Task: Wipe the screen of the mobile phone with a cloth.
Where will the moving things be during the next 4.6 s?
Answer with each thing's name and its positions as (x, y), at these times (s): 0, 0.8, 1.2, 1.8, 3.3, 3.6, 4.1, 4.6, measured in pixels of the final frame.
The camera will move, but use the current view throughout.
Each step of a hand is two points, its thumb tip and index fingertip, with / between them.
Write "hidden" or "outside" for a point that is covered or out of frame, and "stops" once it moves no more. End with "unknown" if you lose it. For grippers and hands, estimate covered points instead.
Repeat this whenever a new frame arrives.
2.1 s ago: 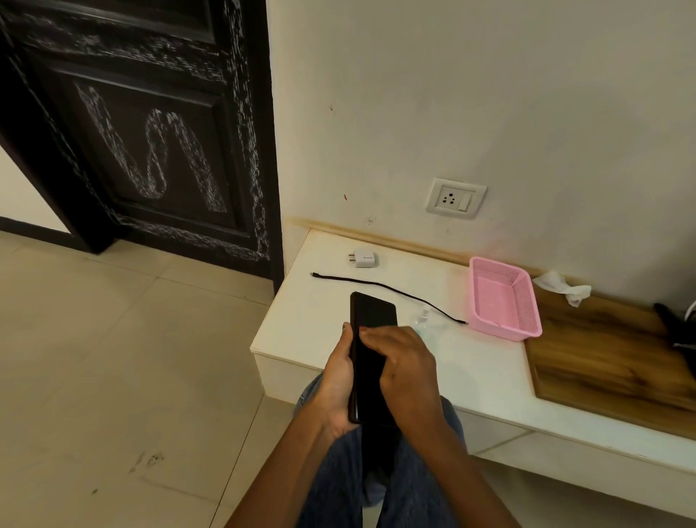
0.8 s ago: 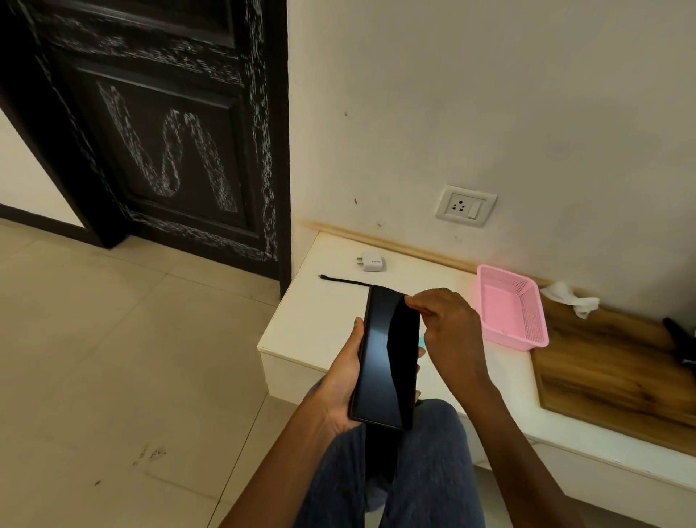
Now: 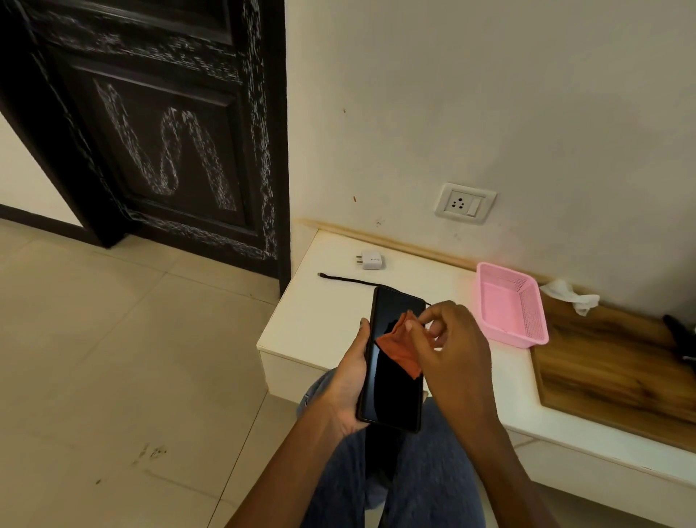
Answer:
black smartphone: (391, 361) (393, 357) (396, 357) (397, 358) (390, 356) (401, 356) (409, 348) (408, 352)
small orange cloth: (401, 344) (442, 337) (465, 305) (416, 314) (393, 330) (426, 311) (444, 341) (445, 300)
left hand: (370, 320)/(415, 340) (372, 319)/(421, 346) (371, 321)/(420, 340) (375, 319)/(420, 342) (374, 317)/(415, 337) (380, 316)/(423, 335) (383, 310)/(430, 339) (386, 311)/(432, 334)
right hand: (409, 319)/(419, 324) (456, 328)/(458, 319) (460, 302)/(468, 299) (422, 320)/(413, 309) (394, 345)/(396, 320) (430, 327)/(427, 308) (442, 339)/(435, 330) (452, 304)/(445, 282)

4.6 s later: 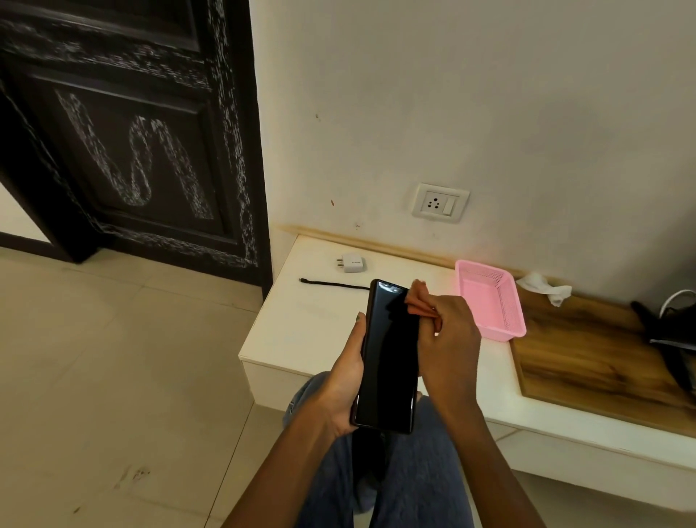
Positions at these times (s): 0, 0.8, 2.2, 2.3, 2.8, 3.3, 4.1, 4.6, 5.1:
black smartphone: (387, 356) (379, 354) (376, 359) (376, 360) (368, 366) (365, 369) (361, 379) (364, 381) (365, 374)
small orange cloth: (421, 303) (407, 307) (378, 297) (377, 298) (367, 336) (365, 312) (346, 385) (353, 371) (339, 396)
left hand: (364, 316)/(410, 336) (351, 317)/(398, 333) (362, 317)/(407, 341) (361, 318)/(407, 342) (359, 318)/(401, 343) (350, 320)/(395, 351) (348, 337)/(376, 370) (358, 337)/(378, 370) (358, 333)/(373, 368)
right hand: (428, 306)/(420, 285) (419, 332)/(411, 295) (391, 310)/(376, 287) (389, 311)/(376, 288) (372, 348)/(366, 325) (372, 324)/(367, 303) (360, 392)/(345, 373) (356, 363)/(349, 358) (354, 379)/(333, 378)

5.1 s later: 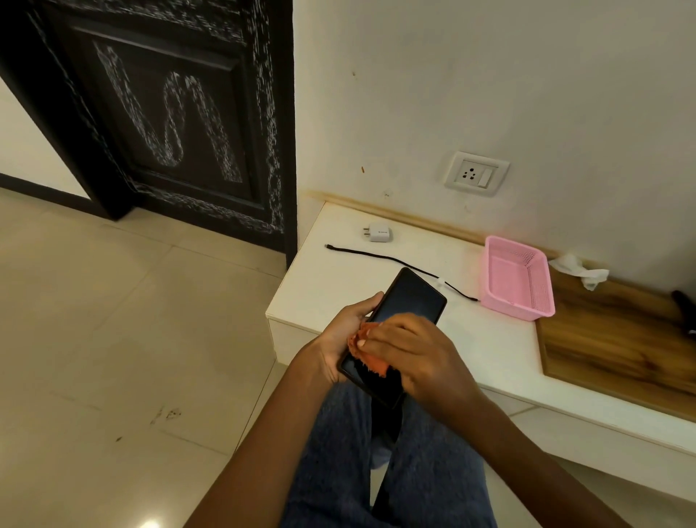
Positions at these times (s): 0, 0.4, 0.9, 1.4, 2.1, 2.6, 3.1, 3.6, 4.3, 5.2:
black smartphone: (393, 333) (386, 337) (383, 331) (377, 327) (360, 314) (358, 302) (353, 302) (370, 311) (369, 317) (365, 303)
small orange cloth: (369, 349) (364, 349) (345, 375) (360, 383) (372, 381) (376, 365) (395, 361) (403, 325) (410, 277) (389, 371)
left hand: (388, 294)/(401, 328) (381, 300)/(402, 327) (372, 300)/(398, 328) (370, 292)/(405, 325) (346, 282)/(388, 307) (336, 274)/(382, 289) (329, 274)/(376, 285) (350, 279)/(394, 302) (351, 283)/(399, 303) (335, 274)/(384, 291)
right hand: (385, 334)/(363, 333) (376, 337)/(359, 337) (350, 367)/(338, 360) (367, 377)/(353, 365) (382, 380)/(371, 366) (388, 376)/(378, 351) (402, 375)/(397, 348) (419, 318)/(405, 309) (419, 288)/(415, 273) (399, 372)/(393, 360)

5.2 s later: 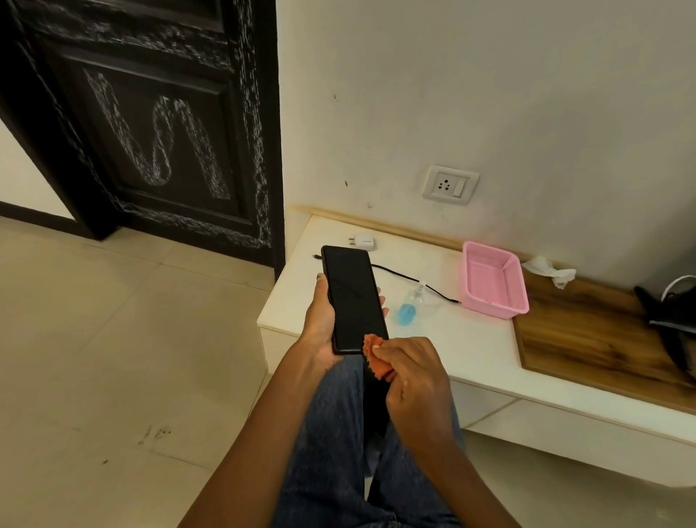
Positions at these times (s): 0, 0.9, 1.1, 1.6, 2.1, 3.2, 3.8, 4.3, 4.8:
black smartphone: (353, 299) (375, 305) (377, 306) (365, 306) (372, 301) (354, 300) (359, 293) (356, 295) (362, 293)
small orange cloth: (377, 358) (418, 243) (388, 240) (349, 330) (391, 308) (358, 347) (361, 340) (405, 343) (399, 350)
left hand: (325, 274)/(370, 288) (355, 278)/(395, 293) (357, 278)/(397, 292) (342, 285)/(382, 307) (349, 276)/(393, 295) (327, 278)/(369, 295) (334, 274)/(377, 289) (331, 275)/(366, 284) (338, 272)/(372, 281)
right hand: (387, 357)/(381, 348) (424, 241)/(409, 221) (399, 240)/(382, 240) (365, 343)/(355, 326) (419, 300)/(388, 297) (370, 376)/(355, 348) (381, 344)/(359, 318) (416, 348)/(411, 326) (410, 357)/(400, 338)

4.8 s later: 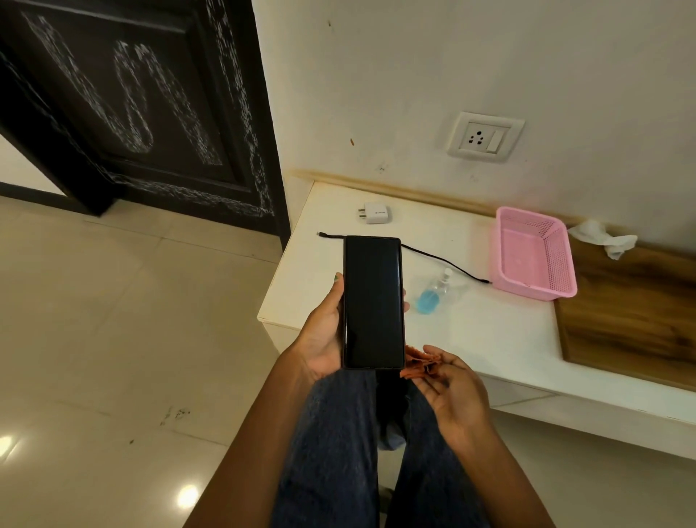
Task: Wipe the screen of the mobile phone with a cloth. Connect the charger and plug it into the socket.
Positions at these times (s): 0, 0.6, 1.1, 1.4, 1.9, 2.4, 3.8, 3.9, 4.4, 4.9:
small orange cloth: (420, 364) (423, 368) (403, 364) (405, 344) (401, 337) (410, 333) (470, 346) (474, 343) (463, 335) (466, 329)
left hand: (341, 275)/(385, 282) (349, 280)/(392, 290) (368, 280)/(391, 300) (354, 276)/(376, 292) (357, 268)/(365, 280) (356, 272)/(365, 283) (469, 330)/(463, 333) (475, 333)/(465, 330) (461, 330)/(450, 319) (419, 315)/(429, 311)
right hand: (433, 372)/(421, 350) (431, 372)/(418, 355) (410, 354)/(399, 349) (405, 339)/(399, 336) (405, 328)/(402, 325) (417, 329)/(411, 324) (495, 354)/(495, 344) (502, 343)/(500, 339) (481, 333)/(482, 327) (480, 324)/(481, 318)

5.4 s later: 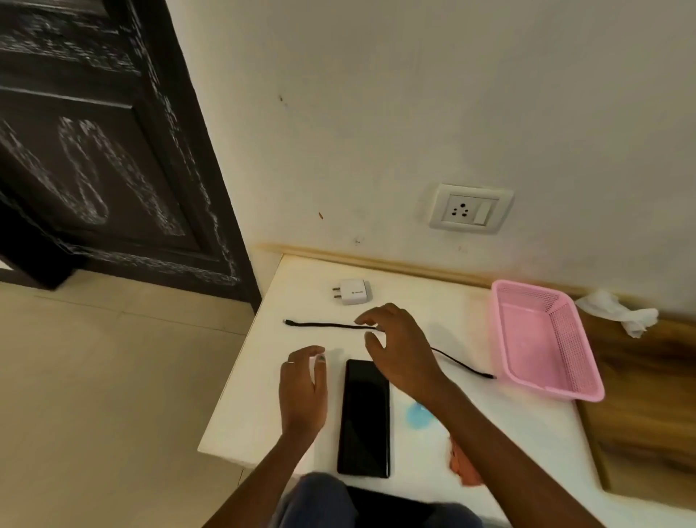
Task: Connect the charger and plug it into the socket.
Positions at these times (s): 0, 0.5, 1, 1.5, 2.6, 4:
white charger adapter: (353, 292) (353, 291) (336, 297) (320, 352) (314, 352) (314, 356)
black charging cable: (377, 329) (377, 329) (377, 329) (377, 329) (329, 308) (395, 324)
left hand: (321, 359)/(321, 349) (328, 358)/(308, 337) (332, 354)/(304, 333) (323, 355)/(311, 337) (323, 349)/(311, 341) (322, 353)/(310, 346)
right hand: (369, 331)/(356, 319) (355, 305)/(355, 269) (330, 312)/(346, 291) (301, 367)/(318, 340) (317, 314)/(314, 310) (312, 341)/(311, 339)

